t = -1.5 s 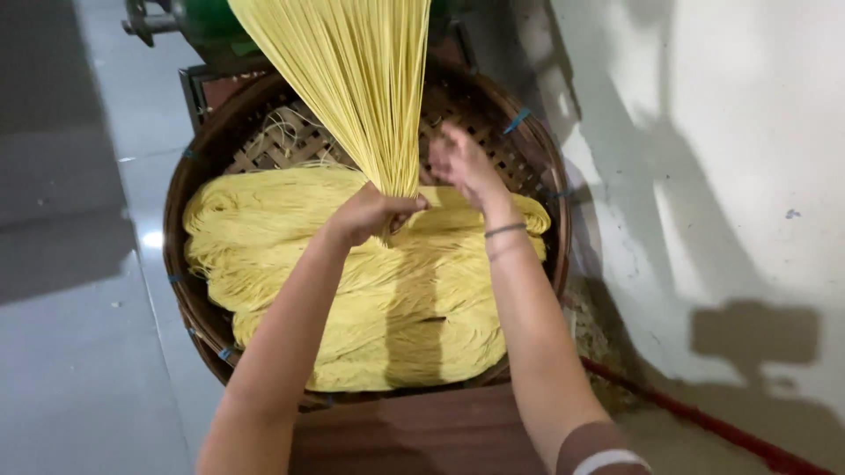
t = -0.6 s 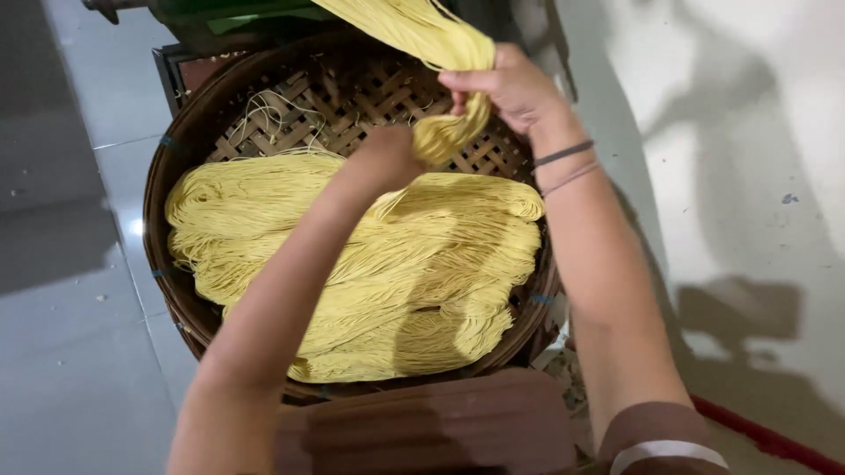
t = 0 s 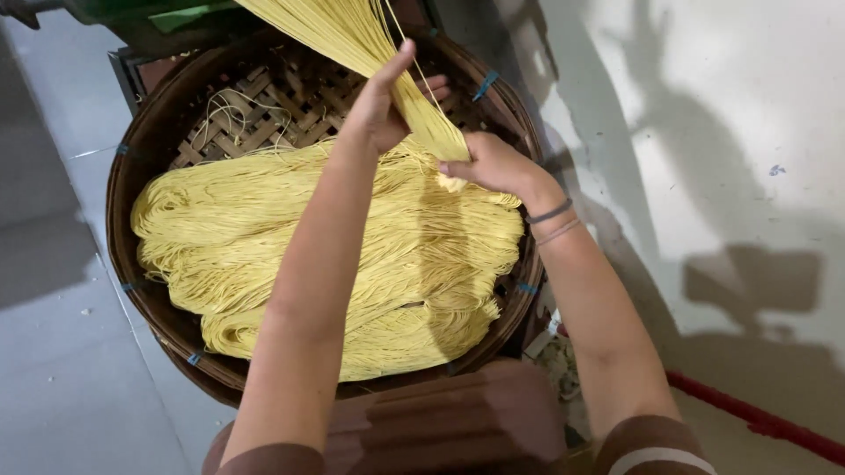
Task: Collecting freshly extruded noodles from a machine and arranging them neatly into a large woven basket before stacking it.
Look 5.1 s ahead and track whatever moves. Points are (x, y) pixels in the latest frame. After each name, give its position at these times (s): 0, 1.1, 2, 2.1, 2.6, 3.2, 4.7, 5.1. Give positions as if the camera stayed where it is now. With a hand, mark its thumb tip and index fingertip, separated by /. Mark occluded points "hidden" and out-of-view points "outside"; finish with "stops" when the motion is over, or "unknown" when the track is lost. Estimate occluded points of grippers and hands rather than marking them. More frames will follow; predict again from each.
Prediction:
yellow noodle strands: (396, 86) (313, 72) (258, 52) (278, 69) (284, 114) (294, 113) (320, 98) (349, 102)
left hand: (414, 47)/(411, 58) (384, 185)/(376, 177) (240, 157)/(231, 127) (242, 133)/(246, 131) (297, 169)/(289, 175) (315, 221)/(308, 224) (135, 130)/(156, 106) (186, 171)/(204, 123)
right hand: (436, 168)/(449, 167) (383, 25)/(394, 45) (231, 135)/(239, 130) (251, 188)/(271, 176) (273, 273)/(306, 278) (320, 276)/(334, 279) (410, 62)/(408, 62) (397, 133)/(412, 120)

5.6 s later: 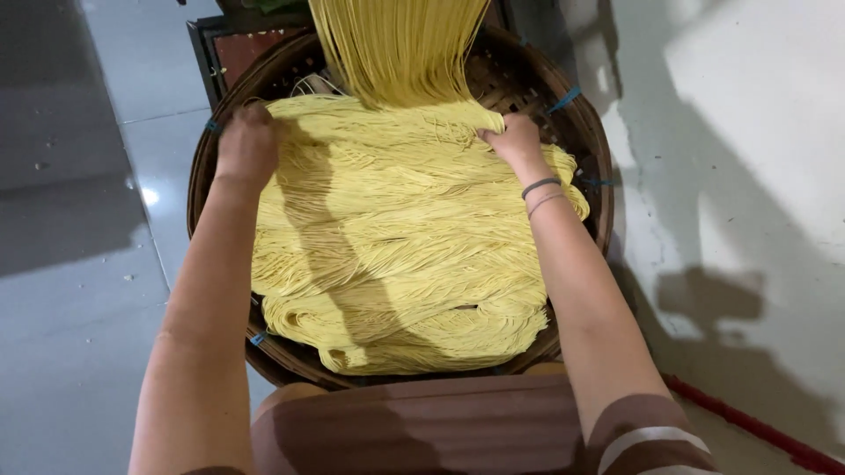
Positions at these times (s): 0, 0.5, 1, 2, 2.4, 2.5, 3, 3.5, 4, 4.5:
yellow noodle strands: (396, 116) (385, 49) (422, 30) (394, 102) (357, 96) (338, 72) (362, 20) (345, 40) (345, 72) (354, 99)
left hand: (274, 139)/(281, 133) (401, 41)/(362, 33) (467, 49)/(462, 58) (363, 67)/(343, 51) (324, 92)/(313, 84) (325, 109)/(315, 104) (361, 85)/(362, 44) (371, 73)/(323, 48) (372, 114)/(353, 129) (369, 210)/(350, 210)
right hand: (479, 137)/(495, 130) (409, 52)/(399, 23) (419, 71)/(417, 74) (525, 117)/(524, 102) (510, 114)/(504, 91) (488, 78)/(510, 49) (345, 33)/(356, 9) (300, 126)/(315, 141) (292, 194)/(312, 175) (433, 12)/outside

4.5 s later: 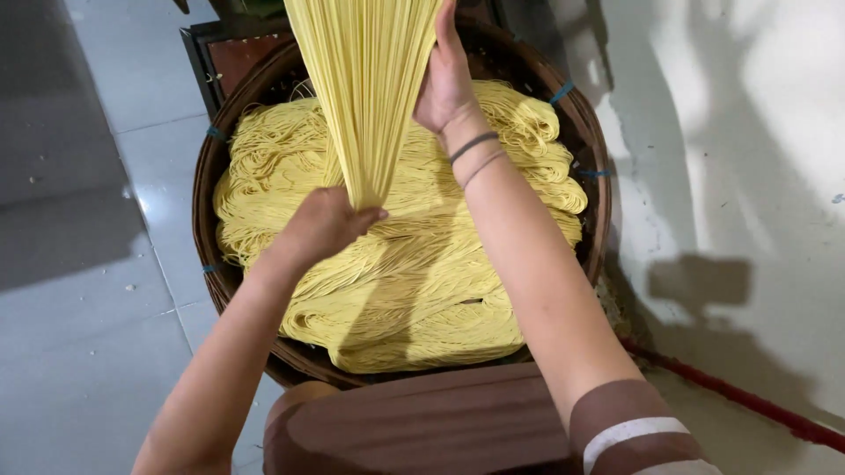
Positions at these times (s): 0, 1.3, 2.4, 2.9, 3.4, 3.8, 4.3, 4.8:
yellow noodle strands: (367, 106) (399, 108) (407, 97) (404, 102) (395, 79) (364, 45) (375, 73) (358, 72)
left hand: (384, 216)/(362, 217) (204, 134)/(204, 115) (306, 97)/(321, 98) (291, 94)/(301, 90) (321, 74)/(305, 23) (398, 59)/(362, 84) (398, 116)/(382, 141) (295, 145)/(341, 121)
right hand: (449, 17)/outside (535, 50)/(546, 58) (445, 121)/(445, 111) (480, 109)/(489, 89) (423, 39)/outside (335, 84)/(339, 92) (491, 35)/(458, 25) (329, 85)/(311, 117)

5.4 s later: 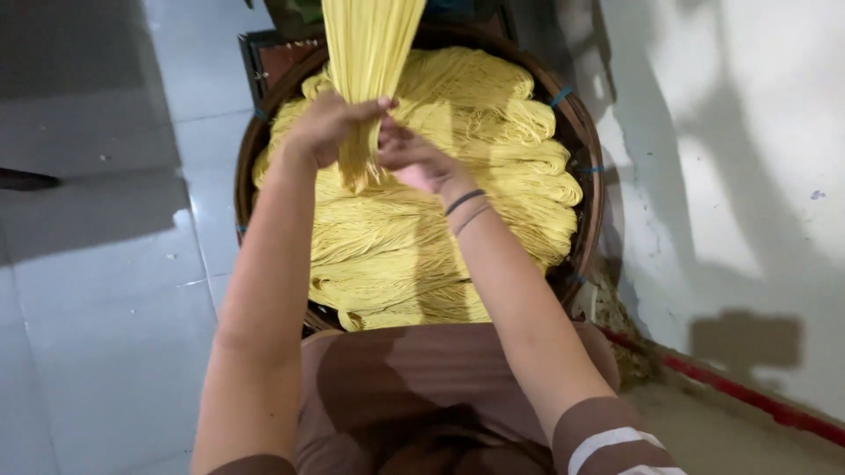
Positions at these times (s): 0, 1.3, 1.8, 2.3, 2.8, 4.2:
yellow noodle strands: (367, 73) (363, 158) (356, 163) (366, 176) (389, 183) (487, 182)
left hand: (383, 108)/(372, 125) (397, 181)/(378, 179) (377, 239)/(362, 237) (373, 236)/(362, 233) (429, 295)/(407, 290) (440, 340)/(446, 331)
right hand: (373, 168)/(368, 128) (326, 234)/(330, 222) (323, 299)/(326, 297) (321, 350)/(343, 334) (441, 184)/(432, 185) (499, 215)/(498, 223)

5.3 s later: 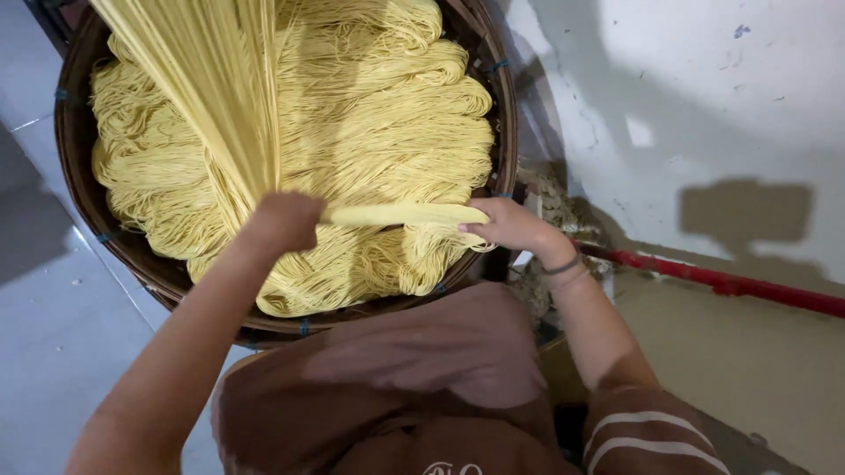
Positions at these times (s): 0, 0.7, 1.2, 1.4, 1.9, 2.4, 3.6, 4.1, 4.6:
yellow noodle strands: (284, 165) (293, 190) (293, 157) (278, 151) (297, 153) (295, 146) (299, 146) (303, 144) (301, 135)
left hand: (308, 244)/(315, 227) (264, 307)/(270, 277) (263, 184)/(216, 144) (246, 174)/(219, 144) (325, 205)/(319, 179) (348, 189)/(329, 160) (297, 160)/(290, 149) (324, 195)/(316, 175) (356, 194)/(345, 171)
right hand: (462, 231)/(461, 225) (473, 215)/(462, 200) (392, 148)/(387, 119) (336, 176)/(317, 155) (358, 155)/(348, 158) (372, 142)/(356, 141) (369, 111)/(366, 107) (396, 156)/(402, 146) (375, 172)/(376, 151)

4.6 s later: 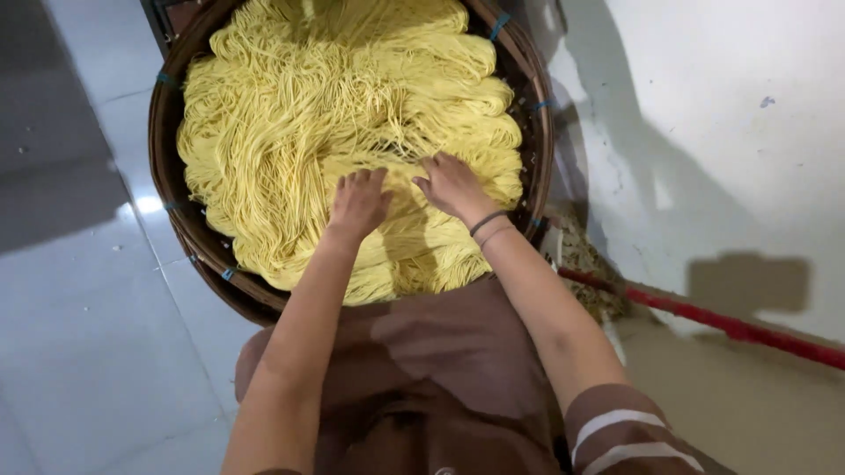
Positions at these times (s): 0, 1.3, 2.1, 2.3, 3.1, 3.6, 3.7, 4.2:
large round woven basket: (351, 139) (351, 139) (351, 139) (351, 139) (351, 139) (351, 139) (344, 142) (339, 153)
left hand: (391, 199)/(383, 176) (350, 208)/(360, 191) (310, 164)/(297, 148) (282, 170)/(281, 161) (254, 153)/(231, 125) (218, 168)/(191, 134) (191, 168)/(160, 139) (189, 237)/(179, 238)
right hand: (415, 180)/(417, 161) (465, 185)/(453, 174) (446, 122)/(445, 79) (473, 109)/(469, 97) (397, 42)/(381, 6) (499, 143)/(536, 118) (526, 177)/(549, 170) (532, 188)/(540, 180)

